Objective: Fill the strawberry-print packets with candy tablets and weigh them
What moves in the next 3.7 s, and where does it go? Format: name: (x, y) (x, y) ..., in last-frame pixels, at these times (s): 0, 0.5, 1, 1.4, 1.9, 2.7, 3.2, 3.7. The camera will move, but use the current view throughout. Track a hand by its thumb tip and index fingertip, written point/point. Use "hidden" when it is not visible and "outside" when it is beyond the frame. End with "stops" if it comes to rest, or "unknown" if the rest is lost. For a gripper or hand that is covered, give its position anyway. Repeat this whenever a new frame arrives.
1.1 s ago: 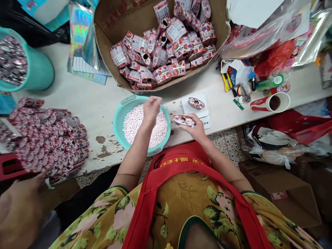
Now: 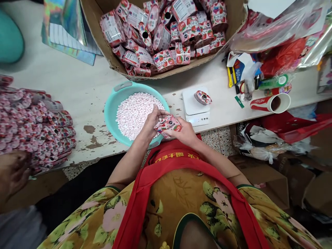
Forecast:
strawberry-print candy packet: (168, 125) (174, 125) (204, 121) (220, 124) (211, 123) (193, 135) (200, 134) (213, 121)
left hand: (159, 104)/(167, 115) (157, 109)/(157, 112) (190, 102)/(193, 103) (205, 97)/(208, 99) (210, 101)/(210, 106) (173, 117)/(173, 113) (179, 107)/(179, 105) (206, 103)/(210, 97)
right hand: (167, 131)/(172, 125) (169, 133)/(173, 123) (201, 127)/(207, 120) (219, 127)/(224, 123) (211, 128)/(215, 123) (196, 142)/(198, 135) (200, 141)/(204, 134) (214, 125)/(220, 120)

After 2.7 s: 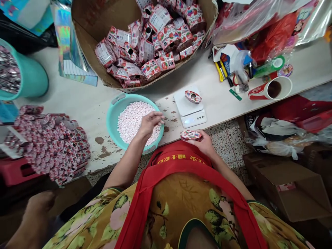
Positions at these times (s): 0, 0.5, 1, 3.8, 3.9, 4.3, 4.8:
strawberry-print candy packet: (191, 135) (198, 134) (210, 118) (96, 120) stops
strawberry-print candy packet: (192, 97) (192, 97) (195, 99) (96, 132) stops
strawberry-print candy packet: hidden hidden hidden (178, 30) (175, 47) (170, 105) (159, 119)
left hand: (163, 119)/(163, 116) (167, 109)/(168, 107) (195, 102)/(199, 94) (146, 113)/(144, 113) (145, 113)/(143, 114) (124, 115)/(130, 116) (124, 114)/(127, 117)
right hand: (188, 141)/(191, 134) (193, 139)/(198, 133) (205, 122)/(213, 117) (169, 25)/(176, 30) (167, 37)/(173, 39) (155, 105)/(163, 97) (146, 124)/(151, 111)

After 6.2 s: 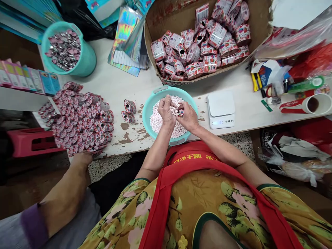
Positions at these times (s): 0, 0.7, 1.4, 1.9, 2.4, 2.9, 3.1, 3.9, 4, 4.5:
strawberry-print candy packet: (178, 111) (181, 110) (183, 111) (225, 98) stops
strawberry-print candy packet: hidden hidden hidden hidden (209, 56) (201, 93) (186, 108) (179, 111) stops
left hand: (166, 94)/(169, 102) (171, 90)/(172, 98) (166, 91)/(168, 97) (182, 106)/(176, 105) (166, 103)/(170, 107) (163, 101)/(167, 105) (159, 98)/(164, 104) (170, 95)/(170, 102) (171, 94)/(171, 101) (172, 92)/(174, 101)
right hand: (178, 116)/(177, 104) (177, 115)/(180, 103) (182, 115)/(187, 102) (224, 88)/(235, 81) (212, 49)/(211, 57) (198, 94)/(201, 88) (183, 114)/(184, 105) (177, 116)/(176, 109) stops

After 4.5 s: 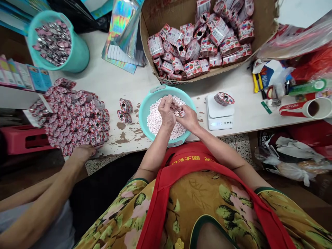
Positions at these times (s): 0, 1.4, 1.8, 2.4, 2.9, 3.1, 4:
strawberry-print candy packet: (178, 112) (178, 115) (179, 113) (187, 116) (224, 118) (236, 120) (247, 123)
left hand: (168, 94)/(171, 104) (172, 114)/(172, 111) (177, 117)/(181, 112) (165, 104)/(165, 107) (213, 101)/(210, 102) (225, 100)/(226, 101) (210, 102)/(210, 102)
right hand: (176, 116)/(176, 111) (177, 119)/(176, 113) (177, 118)/(177, 113) (184, 122)/(185, 113) (221, 120)/(226, 113) (234, 121)/(238, 115) (243, 123)/(250, 119)

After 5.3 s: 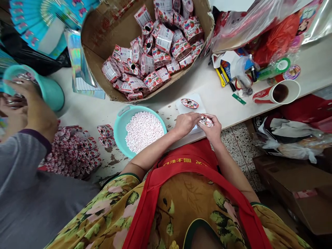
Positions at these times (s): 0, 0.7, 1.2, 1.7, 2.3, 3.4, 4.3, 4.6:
strawberry-print candy packet: (189, 104) (126, 101) (115, 114) (108, 123) stops
strawberry-print candy packet: (206, 121) (194, 106) stops
strawberry-print candy packet: hidden hidden (151, 81) (150, 70) (151, 132) (149, 129) (150, 130) (146, 133)
left hand: (201, 119)/(202, 118) (123, 109)/(123, 111) unknown
right hand: (199, 124)/(204, 116) (189, 110)/(194, 102) (146, 69)/(155, 71) (142, 73)/(149, 65) (146, 139)/(142, 132) (144, 136)/(145, 129) (142, 137)/(141, 131) (139, 143)/(139, 133)

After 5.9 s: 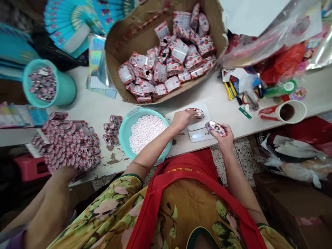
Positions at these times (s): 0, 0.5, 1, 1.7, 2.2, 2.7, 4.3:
strawberry-print candy packet: (196, 113) (111, 111) (120, 114) stops
strawberry-print candy packet: (216, 129) (199, 114) (199, 114) (199, 114) (199, 114) (197, 114) (100, 141)
strawberry-print candy packet: hidden hidden hidden (237, 130) (237, 129) (233, 127) (153, 138)
left hand: (193, 117)/(192, 117) (111, 112)/(110, 116) (109, 116)/(115, 121) (195, 114)/(199, 113) (197, 115)/(201, 111) (197, 117)/(196, 118) (133, 127)/(139, 129)
right hand: (210, 131)/(216, 125) (168, 91)/(164, 83) (141, 80)/(147, 82) (229, 134)/(242, 132) (230, 133)/(241, 132) (225, 132)/(237, 127) (151, 141)/(149, 134)

